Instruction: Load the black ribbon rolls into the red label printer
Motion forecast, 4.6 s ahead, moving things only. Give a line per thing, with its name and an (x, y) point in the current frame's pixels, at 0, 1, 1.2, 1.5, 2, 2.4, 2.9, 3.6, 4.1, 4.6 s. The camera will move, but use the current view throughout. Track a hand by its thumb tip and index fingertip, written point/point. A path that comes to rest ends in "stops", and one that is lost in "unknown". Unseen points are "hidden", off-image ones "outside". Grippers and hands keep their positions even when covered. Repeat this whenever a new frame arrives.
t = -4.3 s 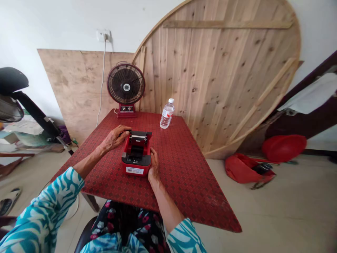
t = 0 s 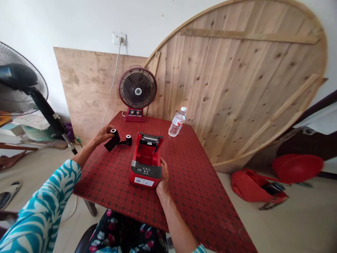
black ribbon roll with white core: (128, 140) (128, 140) (128, 138) (128, 135) (151, 157) (146, 157) (149, 159) (147, 160) hidden hidden
left hand: (115, 137)/(115, 131) (125, 139)/(130, 135) unknown
right hand: (161, 163)/(158, 158) (161, 163)/(158, 158) (161, 163)/(158, 158) (161, 162)/(157, 157) (160, 162)/(156, 156) (160, 162)/(157, 156) (161, 162)/(157, 156) (161, 159)/(159, 153) (163, 148)/(157, 149) (159, 158)/(159, 151)

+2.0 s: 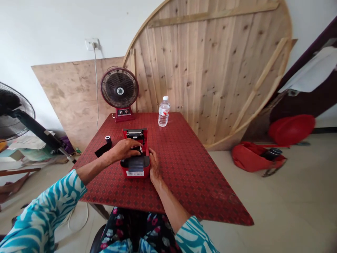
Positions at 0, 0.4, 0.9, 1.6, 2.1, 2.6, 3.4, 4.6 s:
left hand: (139, 153)/(142, 147) (138, 154)/(141, 152) (132, 160)/(135, 157) (135, 167)/(138, 166) (133, 172)/(138, 167) (128, 167)/(127, 155) (124, 159)/(125, 150) (136, 153)/(141, 153)
right hand: (150, 153)/(147, 149) (151, 153)/(147, 148) (151, 153)/(148, 149) (151, 150)/(149, 146) (150, 140)/(145, 142) (147, 150)/(148, 144) unknown

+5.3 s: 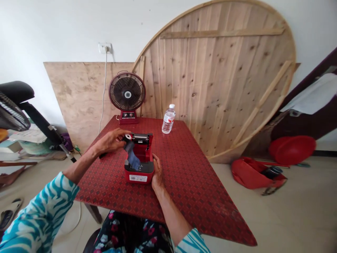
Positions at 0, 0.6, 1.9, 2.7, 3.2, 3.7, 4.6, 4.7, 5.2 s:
black ribbon roll with white core: hidden hidden (139, 151) (140, 157) (139, 158) (138, 159) hidden hidden hidden
left hand: (124, 144)/(131, 135) (125, 143)/(126, 139) (139, 157)/(140, 150) (140, 158)/(141, 155) (138, 169)/(140, 169) (135, 174)/(140, 172) (128, 166)/(131, 158) (125, 163)/(129, 156) (128, 161)/(129, 153)

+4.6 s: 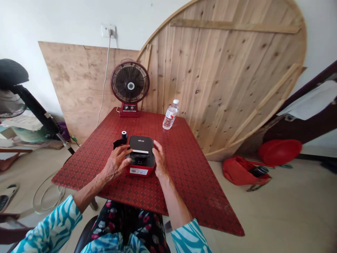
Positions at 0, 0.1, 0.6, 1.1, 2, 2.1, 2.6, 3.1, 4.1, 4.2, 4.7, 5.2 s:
black ribbon roll with white core: hidden hidden hidden hidden (141, 150) (140, 150) (142, 148) (106, 129) hidden hidden (115, 138) (115, 138)
black ribbon roll with white core: (124, 136) (124, 136) (124, 136) (124, 136) (124, 136) (124, 136) (124, 136) (124, 136) (125, 136) (124, 133) (136, 143) (140, 148)
left hand: (130, 158)/(133, 151) (127, 155)/(131, 149) (129, 154)/(130, 146) (129, 155)/(129, 146) (141, 151)/(144, 151) (141, 152)/(143, 151) (140, 153)/(146, 148) (108, 131)/(108, 124) (126, 135)/(125, 133) (124, 132)/(122, 131) (139, 146)/(138, 141) (141, 151)/(142, 150)

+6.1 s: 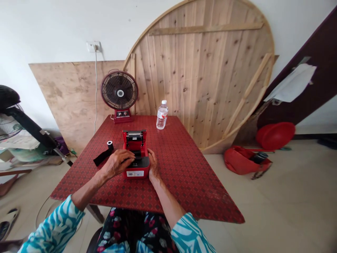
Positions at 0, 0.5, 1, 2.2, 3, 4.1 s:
left hand: (133, 160)/(136, 159) (134, 170)/(137, 168) (132, 171)/(137, 168) (124, 158)/(124, 152) (122, 158)/(122, 149) (137, 146)/(139, 144)
right hand: (149, 154)/(146, 149) (149, 151)/(146, 147) (148, 142)/(144, 143) (149, 153)/(146, 149) (149, 153)/(146, 148) (147, 150)/(144, 145)

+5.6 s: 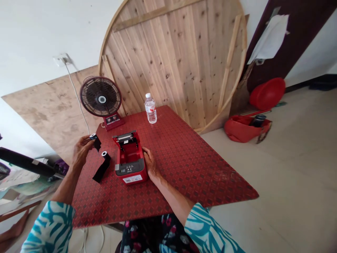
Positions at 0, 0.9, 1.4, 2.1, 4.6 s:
black ribbon roll with white core: (106, 157) (106, 157) (107, 158) (130, 151) (128, 156)
black ribbon roll with white core: (94, 140) (109, 146) stops
left hand: (96, 140)/(93, 136) (106, 149)/(106, 146) (109, 160)/(108, 155) (130, 156)/(131, 148) (131, 178)/(132, 170)

